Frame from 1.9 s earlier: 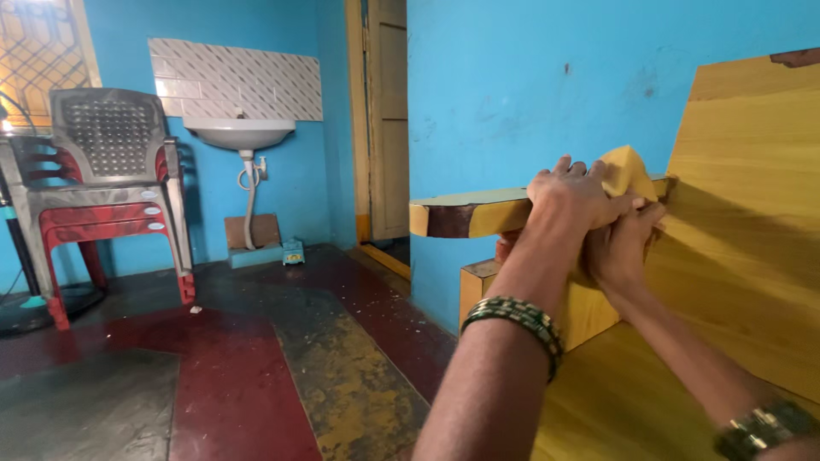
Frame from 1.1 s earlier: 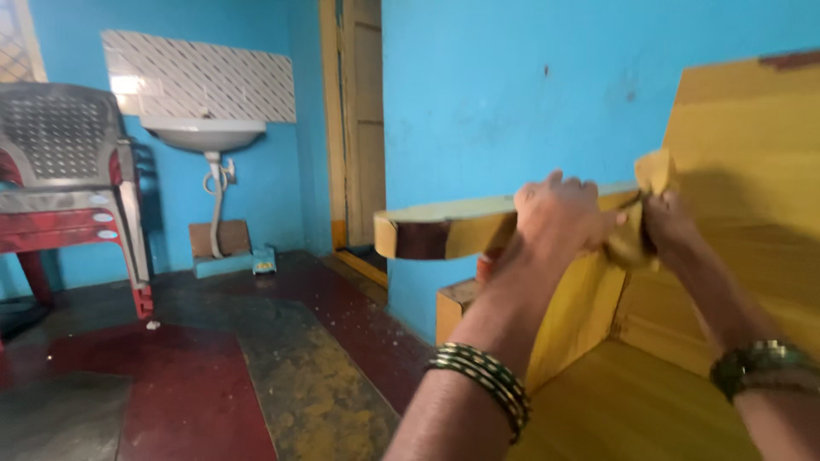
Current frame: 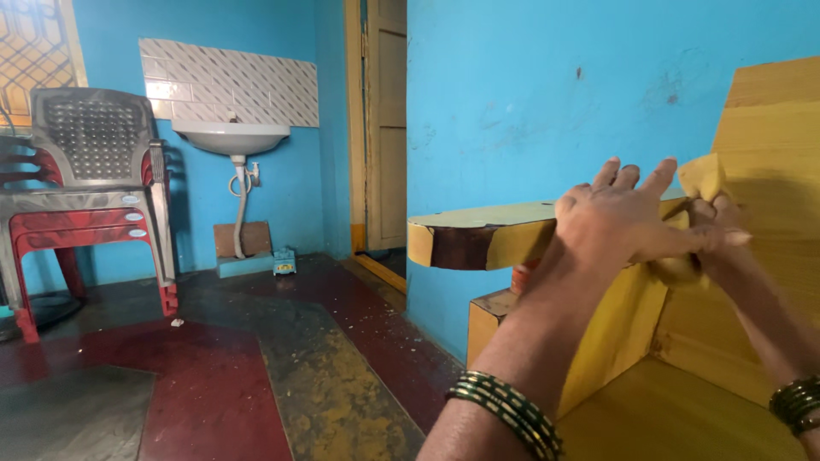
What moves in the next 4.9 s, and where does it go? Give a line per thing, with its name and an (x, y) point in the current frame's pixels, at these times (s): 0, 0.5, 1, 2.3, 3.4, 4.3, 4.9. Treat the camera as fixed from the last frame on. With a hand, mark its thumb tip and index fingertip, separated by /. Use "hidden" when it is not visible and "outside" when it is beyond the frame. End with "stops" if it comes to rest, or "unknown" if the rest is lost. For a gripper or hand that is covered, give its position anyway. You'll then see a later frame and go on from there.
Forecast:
yellow sponge: (692, 215) (653, 220) (536, 236) (557, 437) (549, 339) (539, 321) (533, 367)
left hand: (722, 249)/(661, 163) (734, 229)/(668, 154) (616, 222)/(599, 193) outside/(539, 381) (552, 335)/(478, 305) (556, 317)/(477, 272) (538, 331)/(529, 361)
right hand: (692, 184)/(691, 173) (621, 231)/(629, 197) (541, 291)/(533, 252) outside/(522, 423) (536, 404)/(494, 348) (527, 392)/(481, 318) (529, 406)/(507, 373)

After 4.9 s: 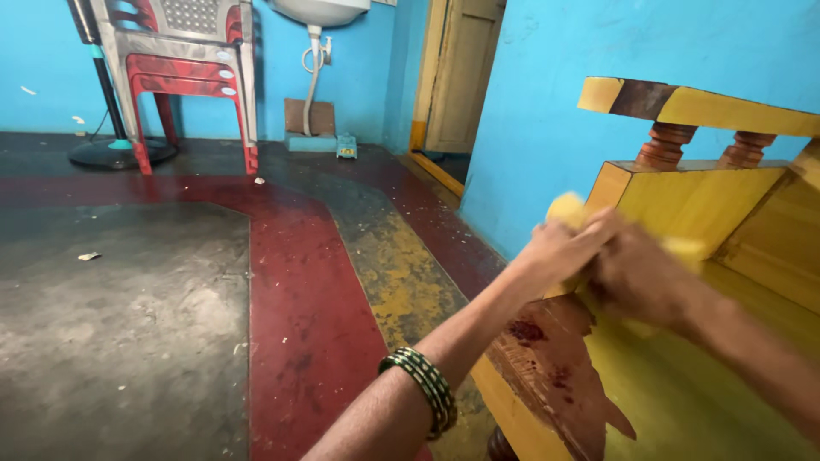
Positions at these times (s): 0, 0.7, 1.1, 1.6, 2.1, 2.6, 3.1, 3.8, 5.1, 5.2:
yellow sponge: (600, 250) (602, 253) (614, 289) (690, 347) (719, 315) (743, 301) outside outside outside outside
left hand: (615, 221)/(590, 251) (618, 239)/(565, 222) (613, 256)/(591, 265) (746, 348)/(680, 282) (765, 322)/(717, 257) (784, 298)/(765, 267) outside outside outside/(729, 374) outside/(727, 380)
right hand: (591, 275)/(579, 249) (588, 302)/(568, 264) (600, 305)/(600, 291) (685, 350)/(678, 324) (715, 321)/(711, 292) (725, 312)/(721, 277) outside outside/(804, 362) outside/(685, 419) outside/(687, 392)

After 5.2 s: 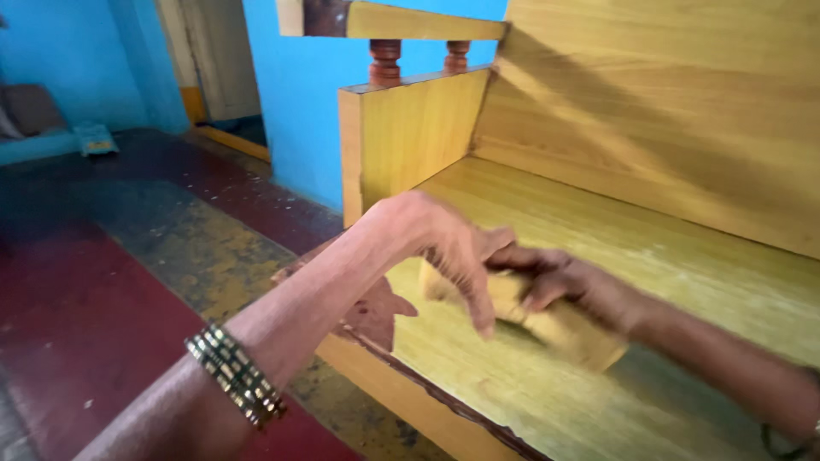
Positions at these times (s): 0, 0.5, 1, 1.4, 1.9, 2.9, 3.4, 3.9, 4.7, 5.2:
yellow sponge: (519, 307) (566, 254) (563, 201) (556, 190) (562, 224) (481, 204) (466, 230) (508, 262) (717, 243) (651, 257)
left hand: (479, 335)/(503, 245) (548, 224)/(541, 184) (550, 202)/(556, 171) (545, 186)/(545, 166) (548, 223)/(556, 195) (480, 212)/(479, 170) (455, 227)/(451, 195) (485, 255)/(494, 246) (694, 257)/(682, 215) (644, 213)/(627, 191)
right hand: (538, 301)/(479, 266) (594, 232)/(582, 226) (567, 213)/(555, 186) (562, 201)/(549, 182) (565, 231)/(560, 215) (489, 214)/(471, 199) (460, 238)/(447, 221) (518, 274)/(498, 262) (744, 267)/(739, 236) (657, 293)/(659, 262)

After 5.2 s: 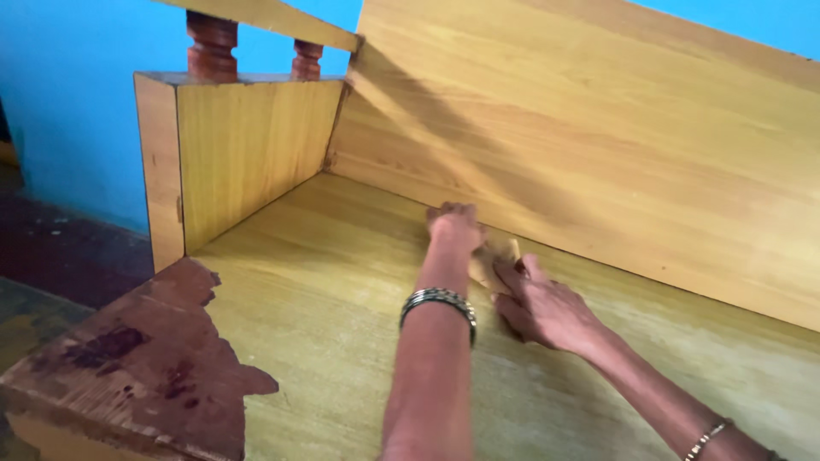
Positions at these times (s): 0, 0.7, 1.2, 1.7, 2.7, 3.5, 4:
yellow sponge: (493, 266) (501, 233) (678, 295) (516, 286) (580, 181) (623, 60) (521, 198)
left hand: (484, 228)/(468, 207) (504, 279)/(503, 241) (531, 272)/(526, 235) (519, 258)/(521, 218) (537, 208)/(569, 171) (586, 119)/(588, 91) (483, 229)/(505, 195)
right hand: (504, 300)/(502, 272) (512, 248)/(500, 225) (666, 317)/(665, 303) (549, 311)/(532, 278) (585, 243)/(563, 213) (620, 112)/(608, 78) (525, 241)/(508, 213)

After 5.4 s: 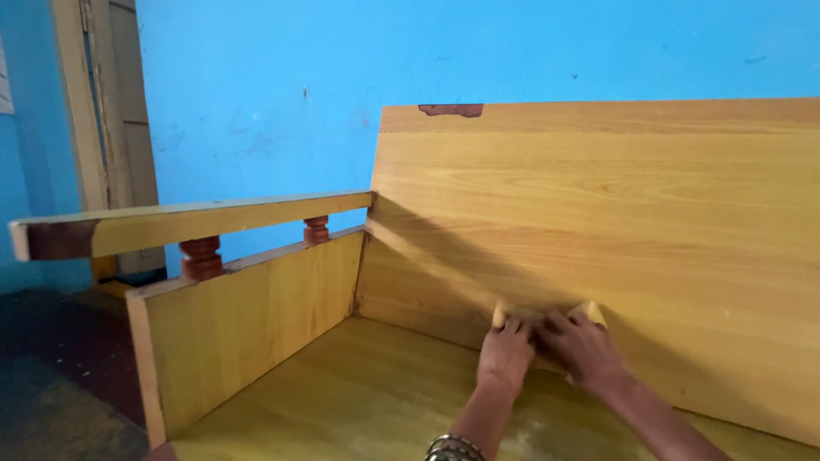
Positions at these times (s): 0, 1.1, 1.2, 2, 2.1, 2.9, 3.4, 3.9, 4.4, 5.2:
yellow sponge: (545, 327) (705, 314) (697, 346) (817, 179) (810, 208) (815, 306) outside outside outside outside
left hand: (517, 362)/(521, 348) (660, 373)/(675, 338) (655, 393)/(666, 373) (765, 247)/(800, 196) (763, 265)/(801, 217) (731, 361)/(786, 323) outside (819, 451)/outside outside outside
right hand: (573, 374)/(543, 331) (740, 373)/(700, 317) (746, 400)/(684, 347) outside outside outside/(814, 307) outside outside outside outside

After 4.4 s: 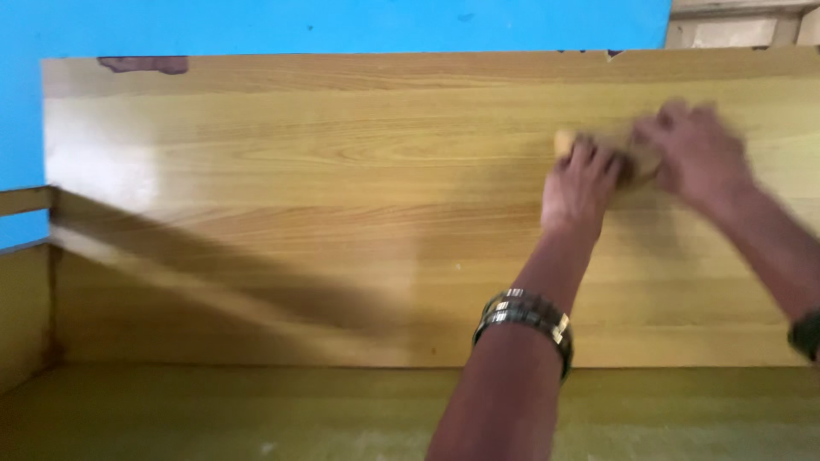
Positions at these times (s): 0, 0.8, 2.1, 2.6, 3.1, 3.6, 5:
yellow sponge: (623, 160) (649, 299) (358, 353) (365, 355) hidden hidden (547, 429)
left hand: (590, 205)/(615, 154) (616, 367)/(628, 333) (350, 346)/(345, 325) (350, 318)/(338, 311) (554, 369)/(529, 336) (582, 384)/(550, 332) (600, 385)/(573, 332)
right hand: (661, 174)/(642, 136) (674, 326)/(654, 287) (363, 388)/(351, 348) (371, 373)/(354, 345) (713, 379)/(685, 333) (781, 419)/(758, 371) (560, 435)/(537, 390)

